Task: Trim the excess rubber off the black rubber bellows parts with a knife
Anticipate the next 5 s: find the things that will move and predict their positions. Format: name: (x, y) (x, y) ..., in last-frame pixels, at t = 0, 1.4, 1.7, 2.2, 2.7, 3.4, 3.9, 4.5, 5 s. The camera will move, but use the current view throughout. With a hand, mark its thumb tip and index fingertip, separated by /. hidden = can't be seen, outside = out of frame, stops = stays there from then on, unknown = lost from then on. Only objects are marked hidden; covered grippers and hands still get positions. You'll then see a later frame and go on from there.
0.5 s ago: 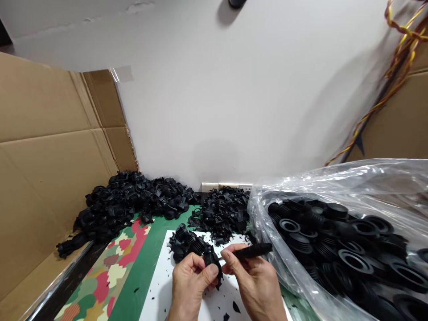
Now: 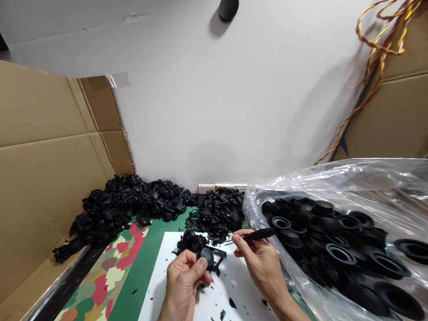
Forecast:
black-handled trimming knife: (254, 236) (228, 247) (223, 256) (217, 243) (241, 233) (212, 268) (233, 244) (244, 259) (228, 259)
black rubber bellows part: (207, 258) (210, 265) (211, 272) (208, 268) (210, 280) (204, 276) (197, 259) (199, 254) (202, 267)
ragged clump of excess black rubber: (191, 243) (190, 242) (191, 244) (196, 245) (218, 250) (204, 246) (215, 251) (226, 286) (225, 296)
left hand: (208, 255)/(199, 267) (215, 272)/(222, 261) (213, 285)/(221, 270) (207, 274)/(215, 281) (213, 296)/(217, 279) (205, 285)/(213, 277) (205, 264)/(196, 245) (199, 234)/(195, 256) (200, 239)/(205, 264)
right hand: (234, 232)/(233, 238) (215, 252)/(212, 251) (218, 261)/(220, 274) (217, 253)/(215, 259) (234, 232)/(233, 240) (213, 268)/(213, 281) (227, 241)/(221, 243) (222, 253)/(218, 251) (212, 256)/(211, 267)

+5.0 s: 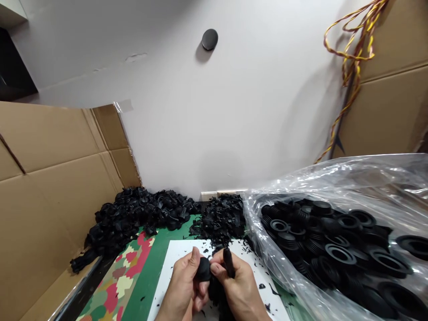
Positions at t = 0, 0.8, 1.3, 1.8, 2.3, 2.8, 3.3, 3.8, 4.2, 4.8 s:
black-handled trimming knife: (228, 262) (231, 264) (230, 262) (243, 246) (234, 257) (236, 255) (242, 253) (234, 261) (234, 266) (240, 250)
black rubber bellows part: (203, 269) (204, 270) (206, 279) (212, 300) (201, 273) (198, 277) (197, 280) (199, 282) (202, 285) (196, 269)
ragged clump of excess black rubber: (219, 292) (218, 301) (220, 304) (220, 264) (214, 246) stops
left hand: (199, 243)/(207, 267) (212, 282)/(213, 258) (213, 279)/(217, 275) (227, 313)/(221, 290) (206, 288)/(203, 262) (204, 286)/(201, 266) (199, 289)/(204, 270) (206, 286)/(208, 272) (211, 285)/(213, 275) (194, 262)/(196, 251)
right hand: (212, 259)/(213, 270) (210, 268)/(212, 269) (211, 264)/(217, 274) (235, 239)/(236, 251) (226, 252)/(227, 262) (225, 248)/(225, 258) (227, 249)/(219, 258) (209, 267)/(212, 265) (207, 274)/(208, 277) (218, 252)/(219, 261)

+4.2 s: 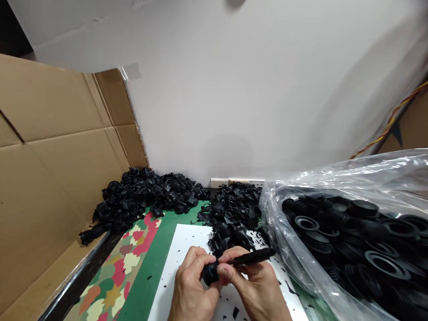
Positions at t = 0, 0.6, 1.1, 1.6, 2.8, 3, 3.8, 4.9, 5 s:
black-handled trimming knife: (249, 259) (258, 243) (241, 246) (258, 250) (264, 248) (262, 254) (251, 240) (245, 263) (248, 252)
black rubber bellows part: (211, 273) (205, 257) (211, 258) (212, 258) (211, 260) (214, 263) (201, 253) (200, 255) (198, 253)
left hand: (220, 274)/(223, 264) (203, 250)/(204, 237) (211, 255)/(208, 245) (215, 261)/(208, 250) (209, 253)/(211, 247) (213, 258)/(215, 252) (201, 248)/(203, 246) (200, 251)/(200, 241) (196, 248)/(197, 239)
right hand: (218, 264)/(218, 267) (232, 243)/(231, 251) (220, 256)/(218, 257) (231, 249)/(227, 247) (235, 246)/(231, 246) (231, 252)/(228, 248) (233, 244)/(232, 252) (227, 258)/(224, 271) (229, 252)/(227, 263)

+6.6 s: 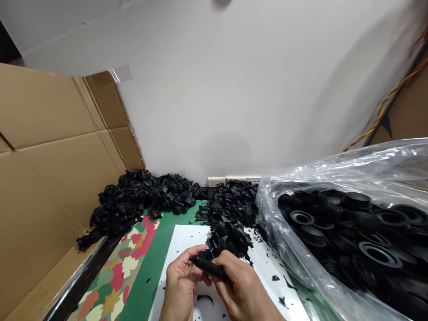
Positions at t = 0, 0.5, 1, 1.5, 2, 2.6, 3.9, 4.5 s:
black-handled trimming knife: (210, 267) (237, 249) (236, 263) (202, 307) (251, 244) (246, 243) (234, 247) (236, 251)
black rubber bellows part: (204, 261) (204, 262) (206, 263) (209, 262) (204, 261) (206, 263) (214, 260) (213, 265)
left hand: (210, 262)/(206, 248) (204, 252)/(209, 249) (204, 253)/(209, 248) (208, 257)/(210, 251) (203, 253)/(210, 250) (202, 255)/(208, 249) (213, 259)/(208, 255) (211, 261)/(202, 269)
right hand: (219, 271)/(211, 280) (234, 254)/(232, 260) (221, 258)/(219, 273) (220, 277)/(211, 286) (237, 238)/(240, 252) (229, 238)/(228, 255) (215, 249)/(214, 259) (216, 253)/(217, 251)

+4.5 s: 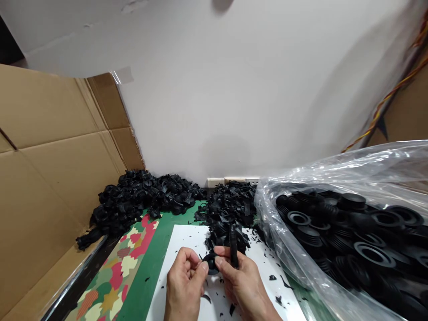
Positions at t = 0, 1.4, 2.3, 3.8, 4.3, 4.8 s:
black rubber bellows part: (211, 264) (213, 267) (216, 265) (215, 268) (217, 267) (217, 272)
left hand: (210, 260)/(200, 268) (202, 267)/(212, 282) (205, 262)/(214, 270) (204, 260)/(201, 272) (206, 264)/(211, 268) (212, 270)/(212, 280)
right hand: (214, 252)/(215, 250) (213, 264)/(213, 258) (217, 256)/(220, 250) (219, 260)/(220, 256) (220, 260)/(218, 253) (220, 265)/(216, 264)

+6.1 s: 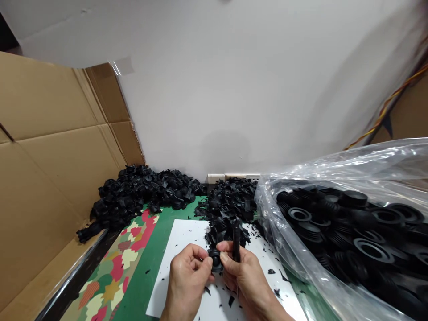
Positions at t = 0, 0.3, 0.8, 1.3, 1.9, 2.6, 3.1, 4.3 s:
left hand: (212, 258)/(208, 262) (213, 258)/(207, 262) (211, 257)/(211, 260) (203, 254)/(212, 260) (205, 256)/(213, 267) (194, 244)/(195, 256) (203, 257)/(213, 267) (195, 255)/(196, 237)

